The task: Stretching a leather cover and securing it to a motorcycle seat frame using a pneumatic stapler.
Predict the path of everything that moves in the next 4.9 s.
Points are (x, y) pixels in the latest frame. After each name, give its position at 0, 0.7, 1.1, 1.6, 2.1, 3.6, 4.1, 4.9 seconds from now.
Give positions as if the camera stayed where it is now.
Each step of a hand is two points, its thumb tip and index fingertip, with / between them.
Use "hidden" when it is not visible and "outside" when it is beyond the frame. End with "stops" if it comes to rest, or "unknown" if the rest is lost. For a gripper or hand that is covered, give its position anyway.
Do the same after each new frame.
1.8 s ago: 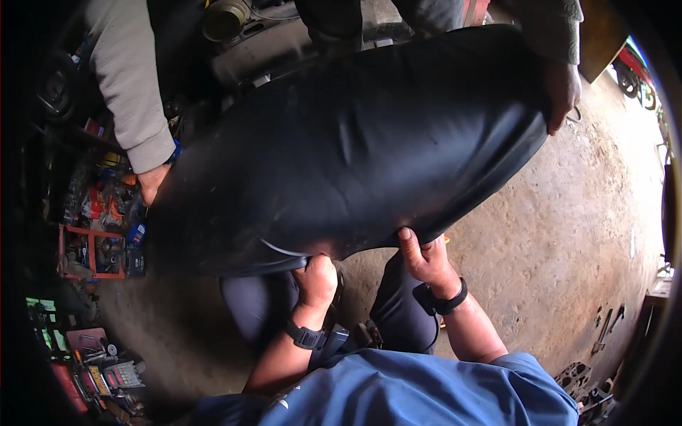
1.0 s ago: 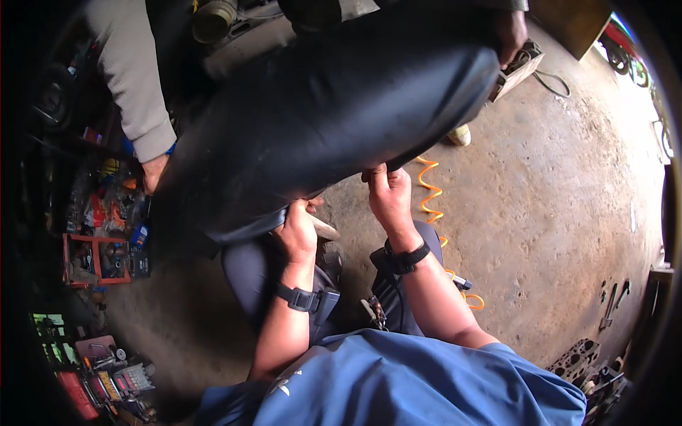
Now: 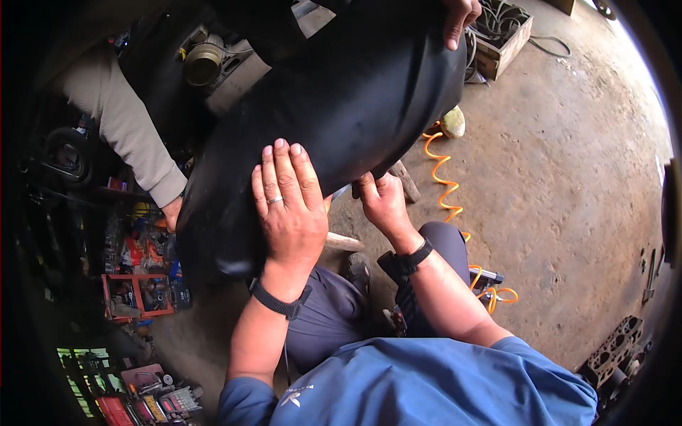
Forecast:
motorcycle seat with black leather cover: (325, 122) (318, 131) (303, 127) (295, 126) (290, 131) (249, 118) (130, 105) (331, 122)
left hand: (326, 190)/(296, 146) (307, 179)/(298, 145) stops
right hand: (357, 169)/(358, 187) (365, 191)/(351, 186) (378, 183)/(357, 154) (378, 175)/(357, 160) (382, 178)/(357, 156) (264, 197)/(240, 148) (152, 237)/(141, 122) (351, 273)/(340, 232)

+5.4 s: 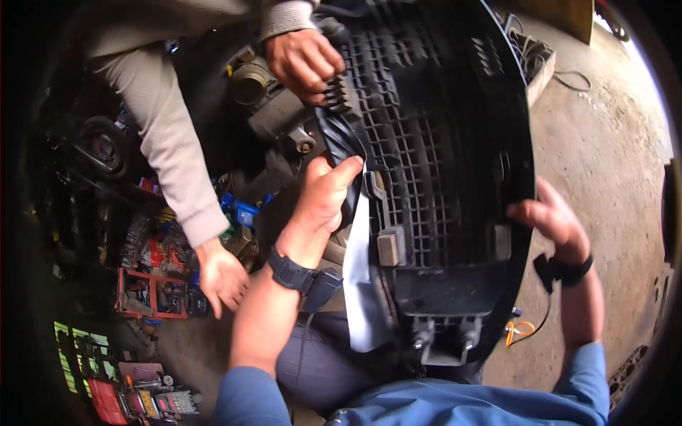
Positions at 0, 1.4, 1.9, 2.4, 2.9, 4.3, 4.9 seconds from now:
motorcycle seat with black leather cover: (426, 170) (418, 163) (430, 170) (404, 160) (387, 154) (351, 158) (345, 157)
black pneumatic stapler: (514, 317) (514, 317) (514, 317) (488, 315) (459, 315) (343, 196) (313, 213)
left hand: (357, 160)/(365, 153) (342, 220)/(359, 214) (326, 162)/(338, 163) (341, 212)/(356, 213) (348, 207)/(350, 216) (348, 212)/(350, 217) (351, 215)/(353, 219)
right hand: (512, 206)/(498, 191) (456, 124)/(437, 101) (501, 328)/(501, 324) (492, 330)/(492, 312) (515, 338)/(502, 303) (404, 209)/(415, 202) (380, 234)/(404, 235)

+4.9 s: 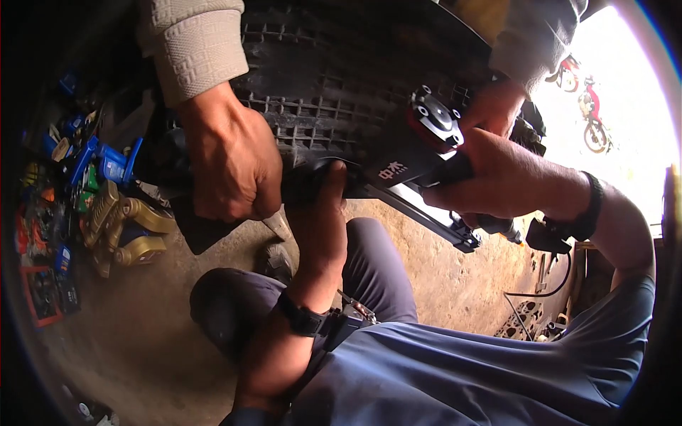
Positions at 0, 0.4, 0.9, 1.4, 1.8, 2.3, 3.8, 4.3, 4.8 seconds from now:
motorcycle seat with black leather cover: (352, 96) (341, 91) (325, 99) (337, 93) (398, 113) (391, 107) (357, 96) (348, 103) (334, 122)
black pneumatic stapler: (421, 165) (415, 159) (404, 160) (442, 169) (418, 280) (407, 285) stops
left hand: (340, 166)/(340, 172) (316, 155)/(340, 170) (305, 159)/(328, 187) (294, 163)/(293, 170) (286, 155)/(295, 199) (290, 154)/(297, 183) (169, 210)/(245, 220) (264, 42)/(249, 73) (242, 91)/(239, 113)
right hand: (435, 196)/(440, 198) (430, 189)/(439, 198) (416, 187)/(436, 203) (461, 210)/(452, 198) (420, 289)/(417, 273) (408, 278)/(408, 262) (577, 181)/(484, 169) (341, 197)/(333, 195) (325, 201)/(331, 213)

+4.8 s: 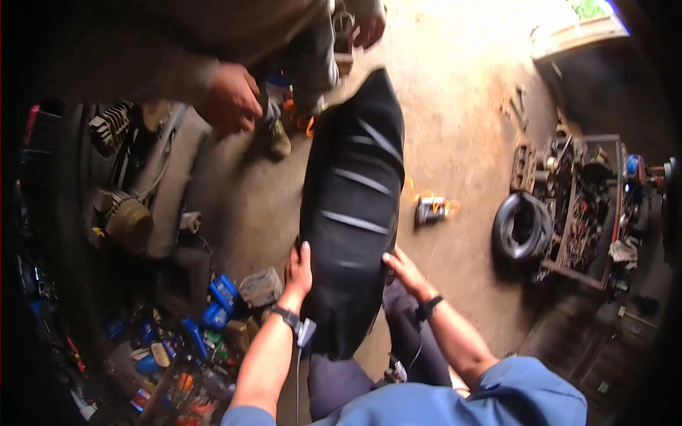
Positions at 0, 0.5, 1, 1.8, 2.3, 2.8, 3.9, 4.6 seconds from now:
motorcycle seat with black leather cover: (350, 213) (362, 184) (352, 187) (350, 203) (359, 179) (367, 161) (364, 153) (356, 185)
left hand: (305, 246)/(300, 243) (373, 266)/(351, 238) (376, 279)/(364, 247) (341, 306)/(362, 262) (364, 250)/(354, 245) (344, 98)/(346, 98) (379, 95)/(370, 98) (354, 116)/(348, 115)
right hand: (384, 258)/(382, 246) (369, 73)/(381, 65) (366, 71)/(366, 68) (370, 130)/(343, 124) (376, 118)/(339, 121) (360, 95)/(347, 84) (375, 97)/(373, 101) (356, 144)/(364, 152)

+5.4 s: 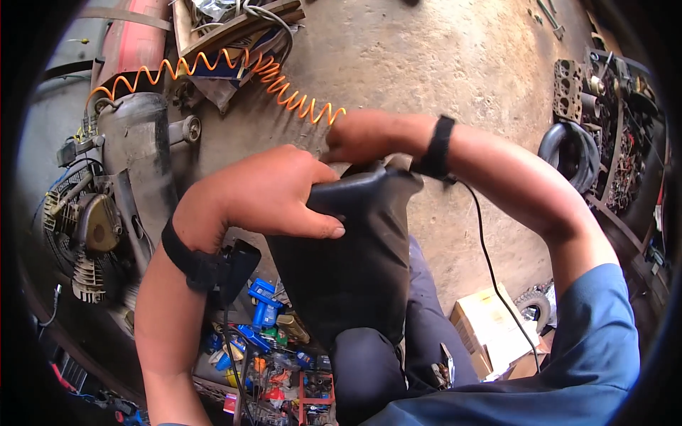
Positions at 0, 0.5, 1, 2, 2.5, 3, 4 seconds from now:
motorcycle seat with black leather cover: (346, 261) (345, 281) (317, 277) (310, 250) (335, 248) (342, 263) (227, 362)
left hand: (326, 232)/(327, 198) (322, 237)/(339, 202) (314, 243)/(305, 213) (276, 257)/(274, 244) (336, 358)/(351, 342) (340, 361)/(348, 347) (283, 363)/(279, 345)
right hand: (330, 161)/(340, 152) (342, 218)/(332, 165) (342, 221)/(351, 189) (338, 225)/(352, 197) (318, 221)/(340, 190) (304, 220)/(333, 184) outside

